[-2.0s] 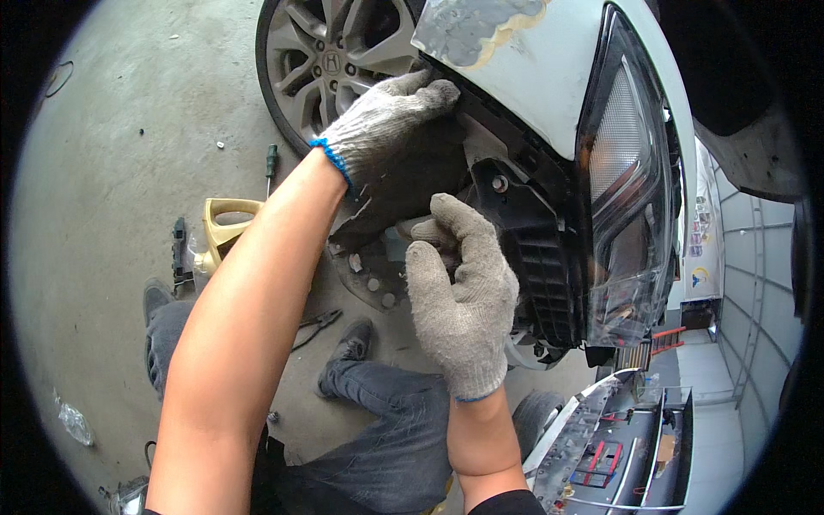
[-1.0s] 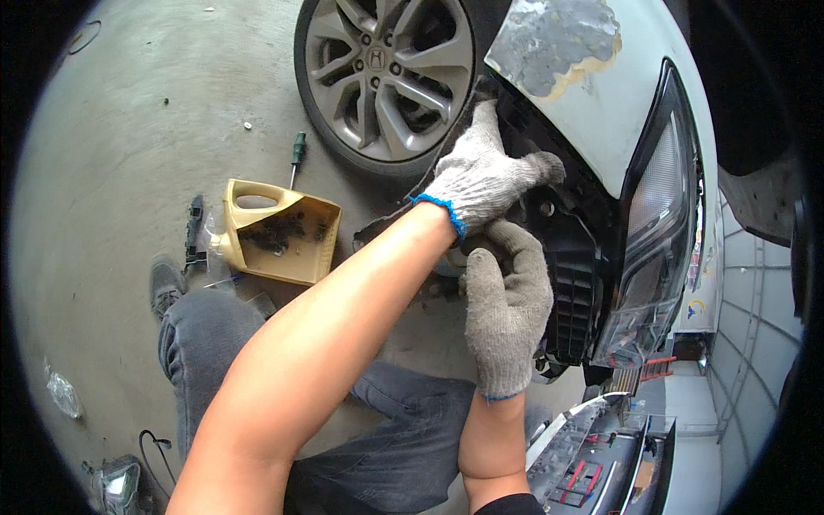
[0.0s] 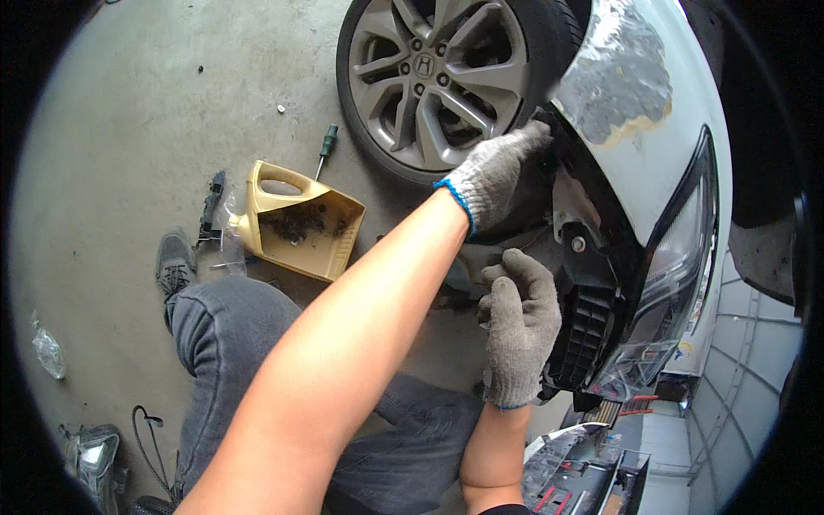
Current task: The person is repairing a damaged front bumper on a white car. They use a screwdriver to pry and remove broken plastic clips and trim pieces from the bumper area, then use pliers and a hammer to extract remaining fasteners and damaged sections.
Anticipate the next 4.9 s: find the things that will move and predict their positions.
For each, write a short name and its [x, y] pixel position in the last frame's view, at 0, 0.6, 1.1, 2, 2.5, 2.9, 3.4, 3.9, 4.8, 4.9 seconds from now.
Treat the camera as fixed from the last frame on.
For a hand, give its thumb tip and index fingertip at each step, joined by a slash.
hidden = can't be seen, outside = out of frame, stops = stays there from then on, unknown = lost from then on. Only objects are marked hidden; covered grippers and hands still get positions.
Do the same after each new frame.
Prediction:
clear plastic bag: [232, 245] [232, 245] [232, 245] [232, 245] [232, 245] [232, 245] [232, 245] [227, 266] [223, 287] [225, 284]
left hand: [541, 130]/[562, 147] [571, 154]/[577, 163] [564, 148]/[575, 146] [555, 141]/[556, 136] [544, 136]/[543, 135] [561, 137]/[555, 141] [554, 137]/[550, 137] [548, 144]/[546, 144] [357, 26]/[327, 40] [356, 33]/[328, 45]
right hand: [499, 282]/[507, 258] [499, 263]/[506, 244] [500, 265]/[508, 244] [495, 258]/[503, 236] [552, 144]/[500, 149] [555, 149]/[516, 140] [547, 142]/[505, 145] [465, 190]/[456, 196] [241, 272]/[242, 276] [244, 279]/[248, 278]

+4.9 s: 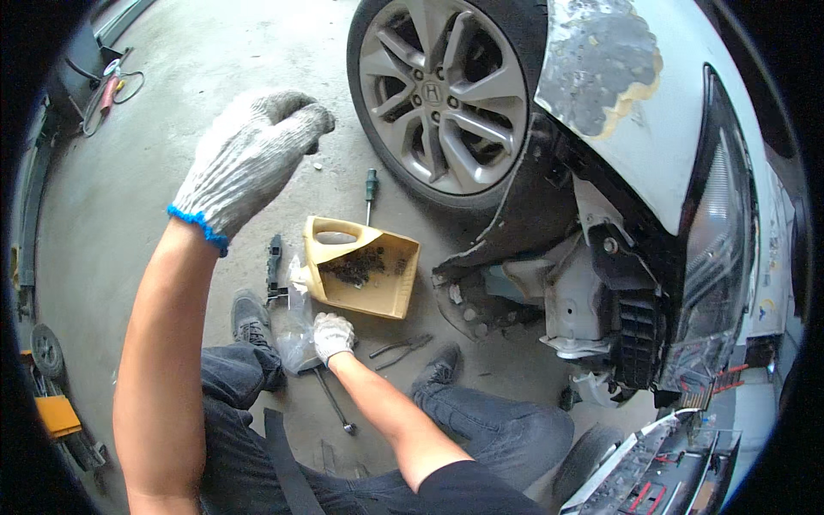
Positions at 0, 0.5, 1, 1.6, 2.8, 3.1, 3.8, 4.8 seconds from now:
blue-handled screwdriver: hidden hidden [515, 152] [529, 124] [527, 108] [521, 103] hidden hidden
clear plastic bag: [299, 332] [326, 300] stops
left hand: [333, 109]/[321, 120] [426, 151]/[408, 146] [514, 114]/[518, 126] [489, 113]/[435, 103] [507, 101]/[478, 98] [487, 97]/[456, 103] [486, 148]/[459, 97] [503, 101]/[482, 116]
right hand: [319, 324]/[323, 323] [418, 345]/[423, 338] [506, 147]/[490, 134] [516, 119]/[487, 106] [500, 92]/[485, 93] [501, 94]/[495, 94] [450, 84]/[469, 85] [469, 88]/[474, 81]

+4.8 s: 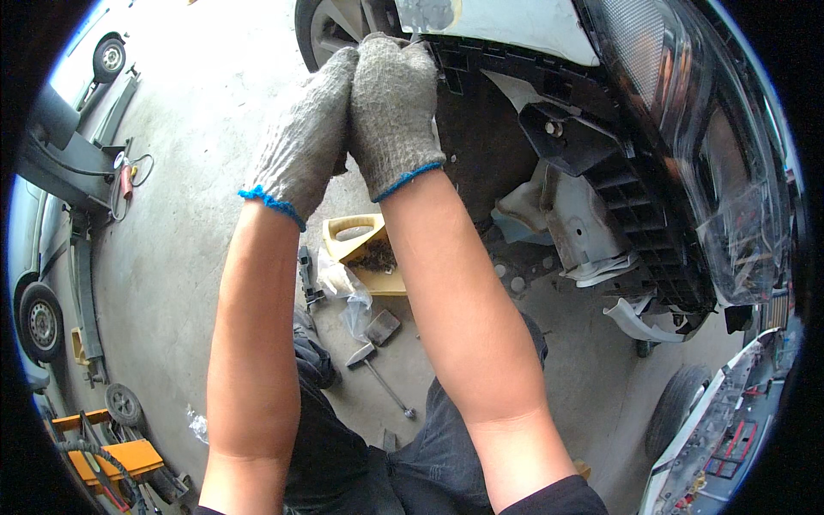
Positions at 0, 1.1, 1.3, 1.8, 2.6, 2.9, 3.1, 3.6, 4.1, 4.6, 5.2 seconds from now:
left hand: [343, 56]/[364, 76] [329, 50]/[348, 62] [339, 52]/[356, 66] [365, 92]/[346, 68] [384, 86]/[362, 56] [337, 62]/[350, 63] [356, 79]/[339, 65] [369, 95]/[352, 69] [365, 83]/[360, 66] [344, 64]/[365, 76] [374, 94]/[362, 110]
right hand: [351, 59]/[366, 50] [349, 52]/[365, 56] [357, 50]/[365, 59] [347, 72]/[360, 59] [355, 45]/[369, 55] [340, 55]/[371, 52] [337, 50]/[350, 48] [341, 62]/[361, 52] [349, 66]/[367, 59] [357, 55]/[367, 56] [403, 126]/[390, 123]

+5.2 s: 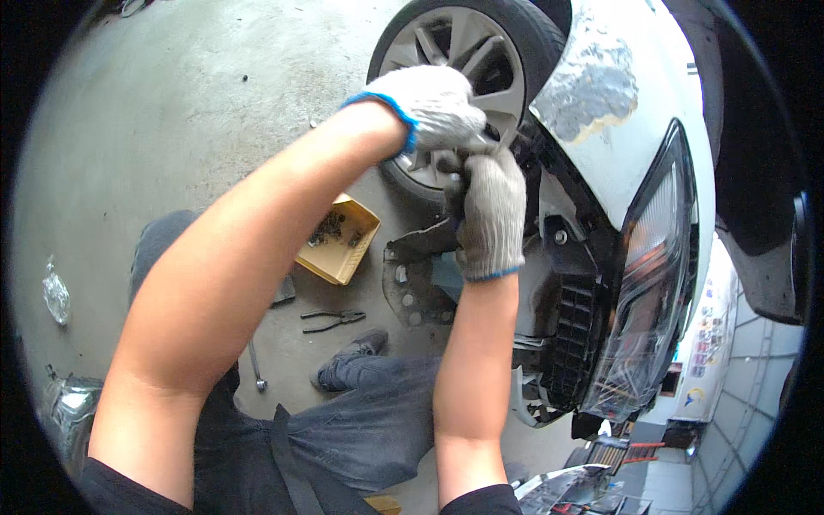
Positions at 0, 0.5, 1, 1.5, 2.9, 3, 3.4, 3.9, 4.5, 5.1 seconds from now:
blue-handled screwdriver: [496, 151] [511, 214] [504, 210] [496, 206] [492, 207] [493, 207] [491, 211] [498, 212] [487, 210] [494, 152]
left hand: [489, 129]/[456, 123] [536, 147]/[538, 142] [540, 156]/[547, 148] [542, 155]/[545, 151] [532, 148]/[538, 141] [535, 151]/[538, 144] [550, 147]/[547, 147] [527, 147]/[535, 126] [518, 122]/[519, 104] [510, 107]/[513, 95]
right hand: [475, 159]/[463, 148] [491, 217]/[482, 211] [489, 209]/[478, 210] [480, 203]/[472, 206] [477, 211]/[472, 213] [478, 212]/[474, 213] [475, 210]/[468, 216] [481, 218]/[474, 216] [475, 215]/[468, 211] [486, 160]/[476, 146]

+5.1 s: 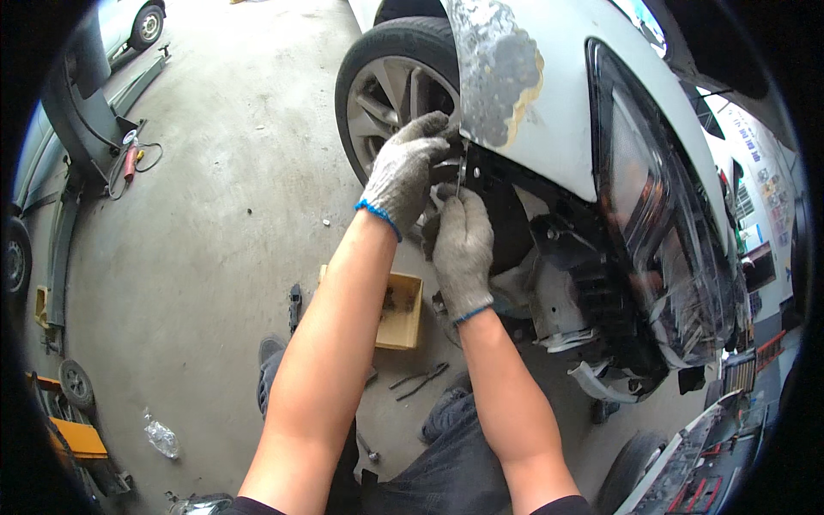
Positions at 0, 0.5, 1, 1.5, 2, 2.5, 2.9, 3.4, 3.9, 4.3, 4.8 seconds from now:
blue-handled screwdriver: [458, 188] hidden hidden hidden hidden hidden hidden hidden [459, 165] [472, 182] [468, 194]
left hand: [445, 143]/[448, 125] [452, 158]/[454, 157] [459, 160]/[461, 159] [471, 159]/[468, 157] [472, 159]/[471, 159] [471, 157]/[468, 149] [472, 153]/[472, 147] [466, 151]/[465, 143] [463, 150]/[466, 149] [473, 148]/[470, 139] [467, 152]/[462, 144]
right hand: [453, 201]/[443, 191] [438, 171]/[425, 161] [446, 176]/[424, 168] [441, 174]/[432, 155] [443, 172]/[434, 158] [448, 173]/[433, 171] [450, 172]/[437, 167] [451, 170]/[435, 170] [451, 171]/[427, 175] [461, 191]/[444, 206] [458, 207]/[446, 226]

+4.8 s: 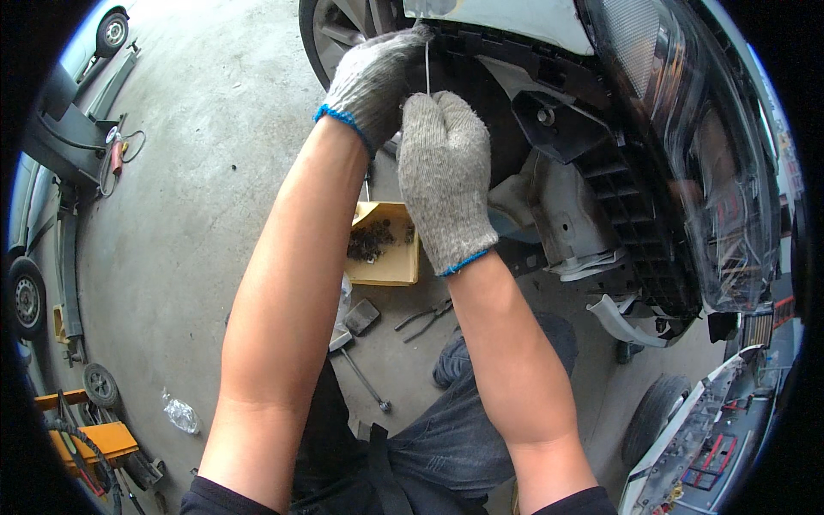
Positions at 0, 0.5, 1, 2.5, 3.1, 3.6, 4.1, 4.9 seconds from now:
blue-handled screwdriver: [427, 82] [446, 88] [443, 85] [433, 95] [453, 92] [580, 121] [530, 143] [507, 103]
left hand: [426, 42]/[424, 38] [436, 35]/[449, 39] [454, 38]/[463, 35] [458, 49]/[469, 46] [475, 40]/[469, 39] [487, 70]/[457, 63] [481, 69]/[458, 60] [463, 81]/[476, 52]
right hand: [416, 98]/[408, 126] [432, 107]/[424, 133] [434, 103]/[425, 126] [427, 111]/[416, 129] [445, 113]/[438, 104] [541, 118]/[537, 95] [521, 136]/[494, 131] [487, 114]/[488, 101]

